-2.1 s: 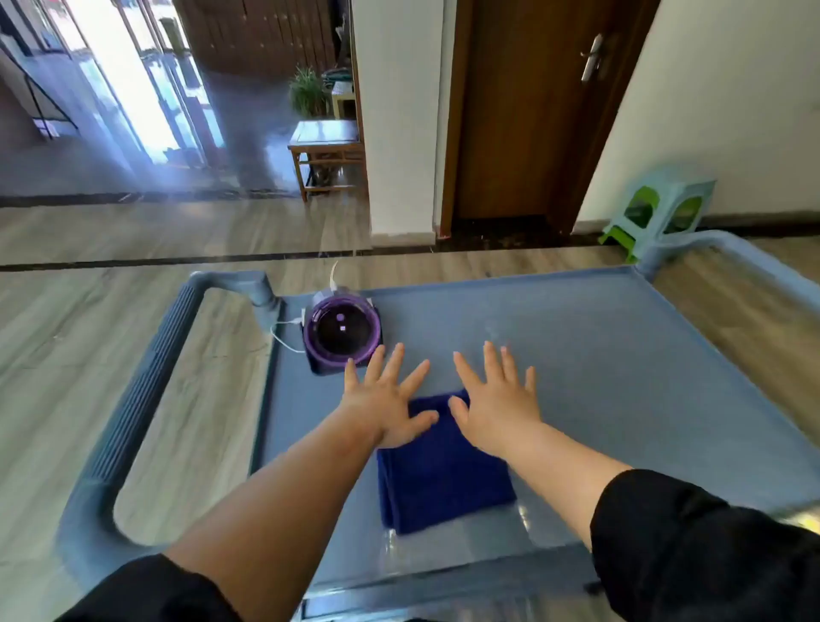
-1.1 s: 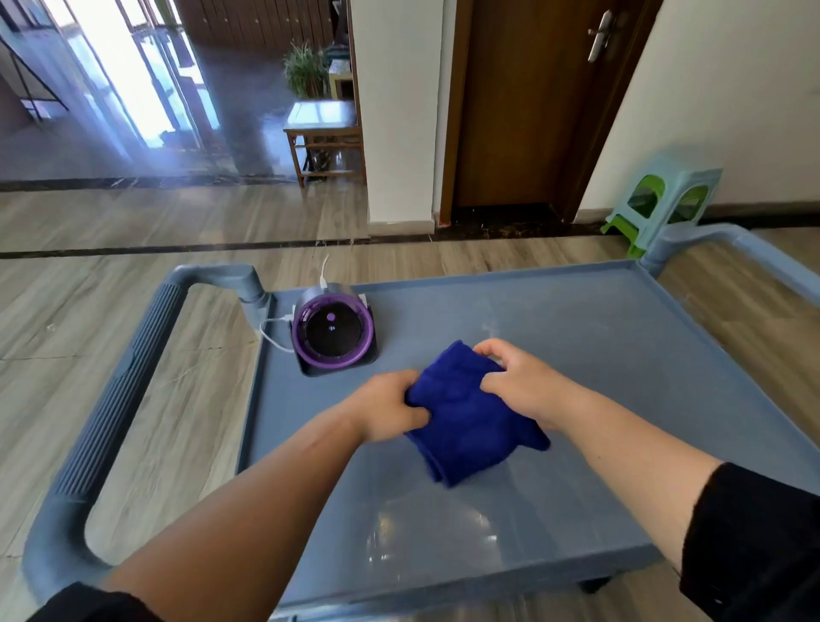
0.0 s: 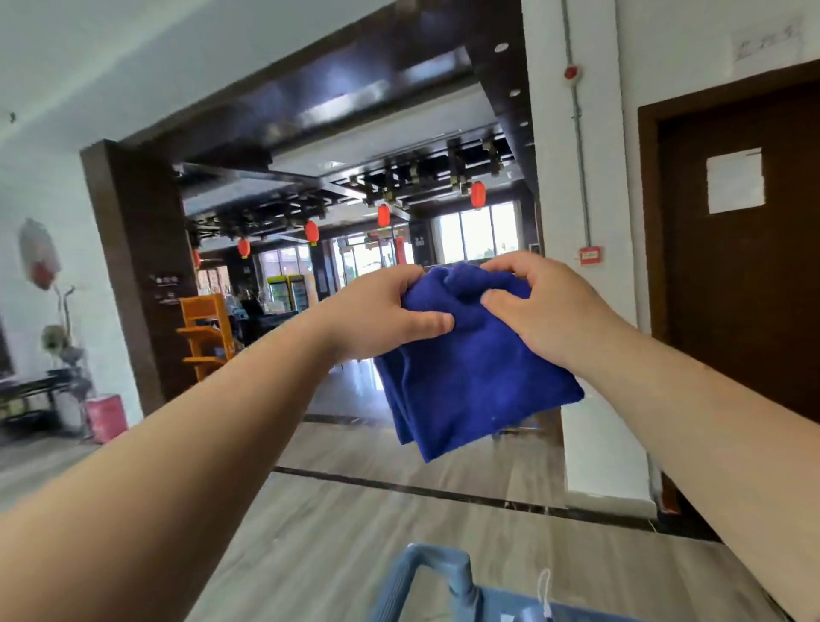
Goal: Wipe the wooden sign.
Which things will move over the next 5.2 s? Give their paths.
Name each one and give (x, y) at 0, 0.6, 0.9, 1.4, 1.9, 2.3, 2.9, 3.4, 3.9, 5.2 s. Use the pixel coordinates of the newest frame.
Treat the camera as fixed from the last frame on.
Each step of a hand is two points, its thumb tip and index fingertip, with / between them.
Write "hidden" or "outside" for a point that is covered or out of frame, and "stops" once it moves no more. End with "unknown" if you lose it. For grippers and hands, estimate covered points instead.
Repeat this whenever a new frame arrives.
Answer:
blue towel: (471, 362) (2, 496) hidden hidden hidden hidden hidden hidden hidden hidden
left hand: (448, 316)/(442, 304) outside unknown
right hand: (490, 290)/(474, 272) (82, 265)/(38, 250) unknown

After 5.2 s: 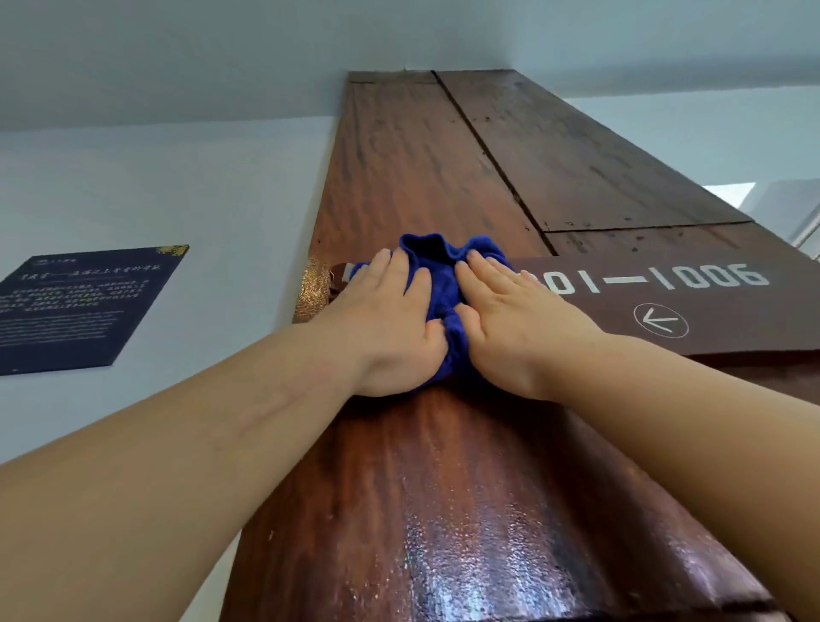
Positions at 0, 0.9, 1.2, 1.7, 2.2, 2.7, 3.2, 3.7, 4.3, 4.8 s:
blue towel: (445, 298) (683, 299) (530, 312) (654, 283) outside outside (547, 338) (366, 344) (390, 292) (583, 290)
left hand: (436, 315)/(418, 262) (681, 316)/(647, 259) (533, 326)/(504, 265) (652, 275)/(626, 236) outside/(793, 271) outside/(812, 285) (535, 373)/(511, 301) (355, 376)/(356, 284) (379, 264)/(366, 269) (584, 257)/(556, 260)
right hand: (456, 301)/(455, 252) (718, 292)/(686, 266) (545, 314)/(542, 263) (689, 285)/(671, 244) outside outside (557, 362)/(557, 283) (375, 363)/(388, 289) (402, 263)/(402, 255) (600, 256)/(583, 258)

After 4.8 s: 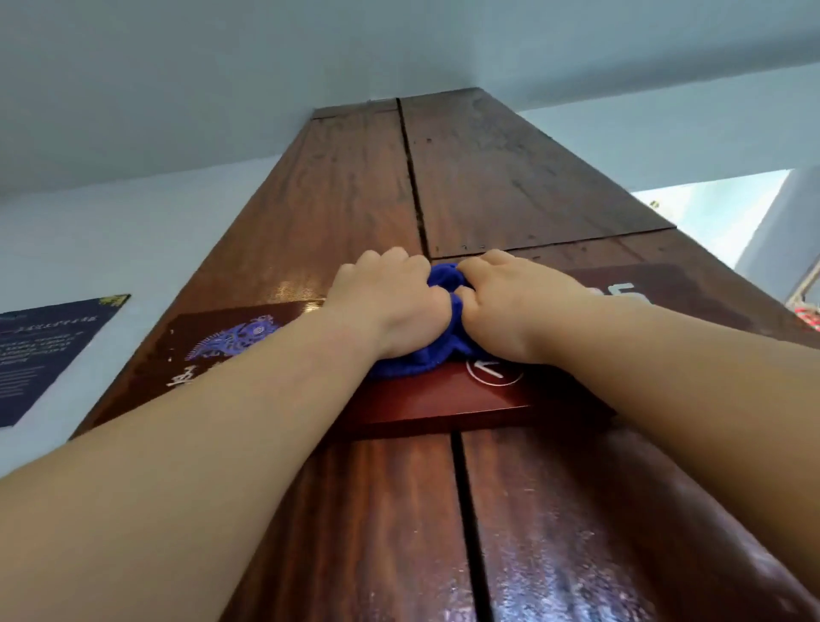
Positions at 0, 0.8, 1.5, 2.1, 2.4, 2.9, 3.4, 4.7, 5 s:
blue towel: (448, 321) (681, 297) outside outside outside outside hidden hidden hidden
left hand: (439, 285)/(420, 289) (670, 286)/(634, 289) outside/(791, 440) outside/(818, 519) outside outside unknown
right hand: (454, 283)/(454, 284) (711, 300)/(700, 292) outside outside outside outside unknown

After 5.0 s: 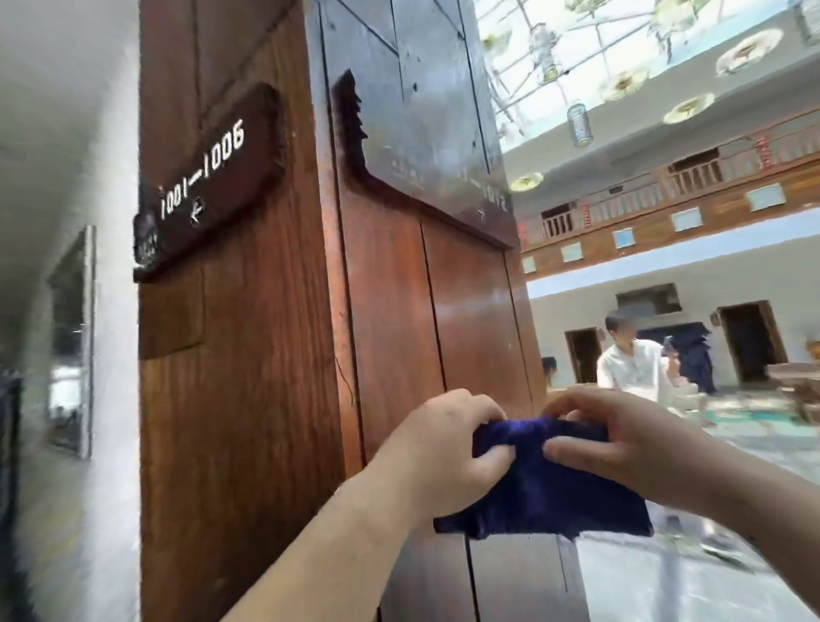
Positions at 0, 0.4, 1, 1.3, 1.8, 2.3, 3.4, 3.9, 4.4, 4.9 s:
blue towel: (541, 485) (463, 407) (418, 257) (408, 172) (389, 88) (399, 190) (413, 141) (417, 163) (454, 164) (472, 226)
left hand: (508, 442)/(510, 433) (453, 368)/(451, 357) (410, 238)/(422, 211) (405, 133)/(401, 121) (380, 100)/(401, 63) (382, 195)/(407, 159) (408, 146)/(423, 99) (412, 169)/(427, 123) (455, 170)/(463, 131) (471, 236)/(480, 197)
right hand: (537, 441)/(536, 428) (463, 373)/(457, 353) (438, 238)/(437, 226) (440, 152)/(435, 153) (392, 95)/(380, 69) (410, 206)/(409, 180) (427, 149)/(419, 123) (433, 169)/(433, 140) (465, 170)/(456, 153) (480, 237)/(477, 205)

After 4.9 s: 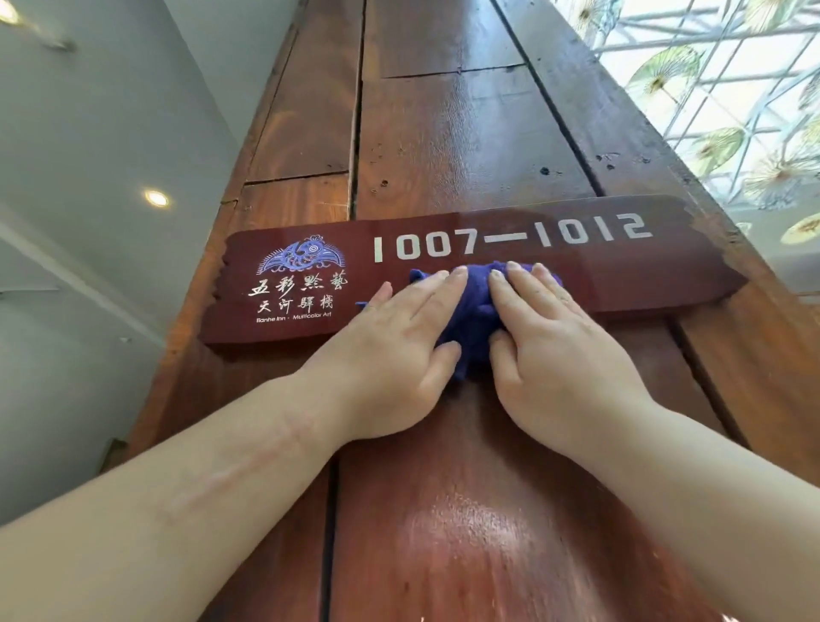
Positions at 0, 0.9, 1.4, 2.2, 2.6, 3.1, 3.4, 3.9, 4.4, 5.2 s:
blue towel: (471, 318) (551, 220) (672, 237) (627, 248) (640, 305) (405, 317) (251, 331) (222, 286) (266, 227) (371, 218)
left hand: (454, 342)/(463, 261) (545, 228)/(531, 172) (672, 248)/(659, 184) (628, 252)/(607, 197) (619, 324)/(619, 241) (362, 344)/(382, 270) (206, 355)/(223, 285) (182, 294)/(199, 279) (231, 224)/(242, 214) (338, 206)/(350, 202)
right hand: (500, 330)/(494, 271) (566, 220)/(571, 174) (691, 237)/(688, 191) (654, 240)/(651, 194) (675, 317)/(669, 252) (446, 351)/(446, 299) (283, 357)/(282, 302) (251, 261)/(253, 253) (291, 215)/(273, 189) (390, 207)/(387, 212)

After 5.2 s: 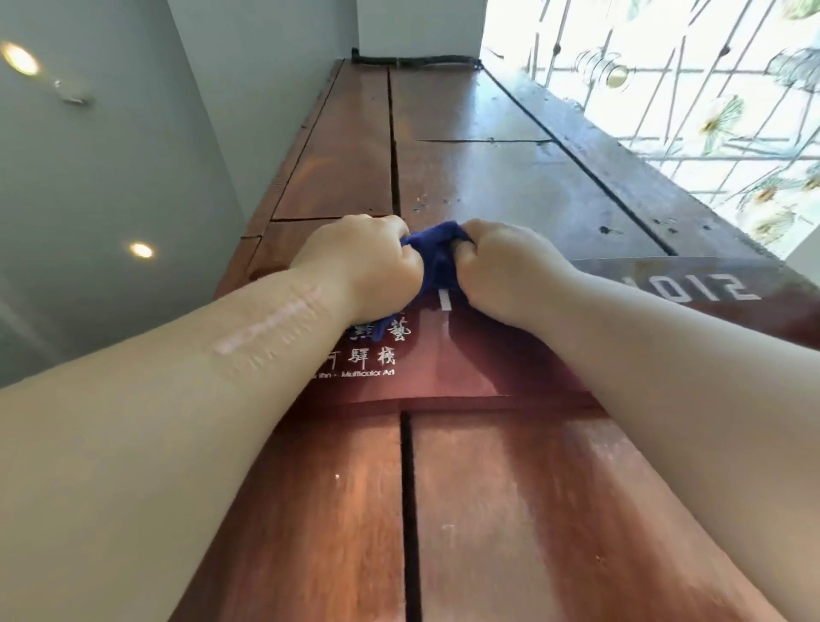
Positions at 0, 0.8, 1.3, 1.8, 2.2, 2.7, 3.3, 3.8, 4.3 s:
blue towel: (433, 260) (722, 252) (752, 271) (729, 319) (626, 342) (441, 340) (373, 325) (360, 385) (316, 604)
left hand: (399, 242)/(408, 241) (705, 254)/(698, 260) (750, 278)/(725, 236) (726, 343)/(707, 278) (620, 372)/(611, 293) (405, 357)/(429, 297) (312, 344)/(349, 296) (295, 421)/(329, 357) outside/(255, 595)
right hand: (458, 248)/(449, 255) (747, 251)/(713, 236) (793, 273)/(778, 258) (746, 355)/(761, 325) (647, 378)/(662, 314) (472, 360)/(483, 280) (411, 335)/(421, 289) (446, 429)/(441, 377) outside/(413, 549)

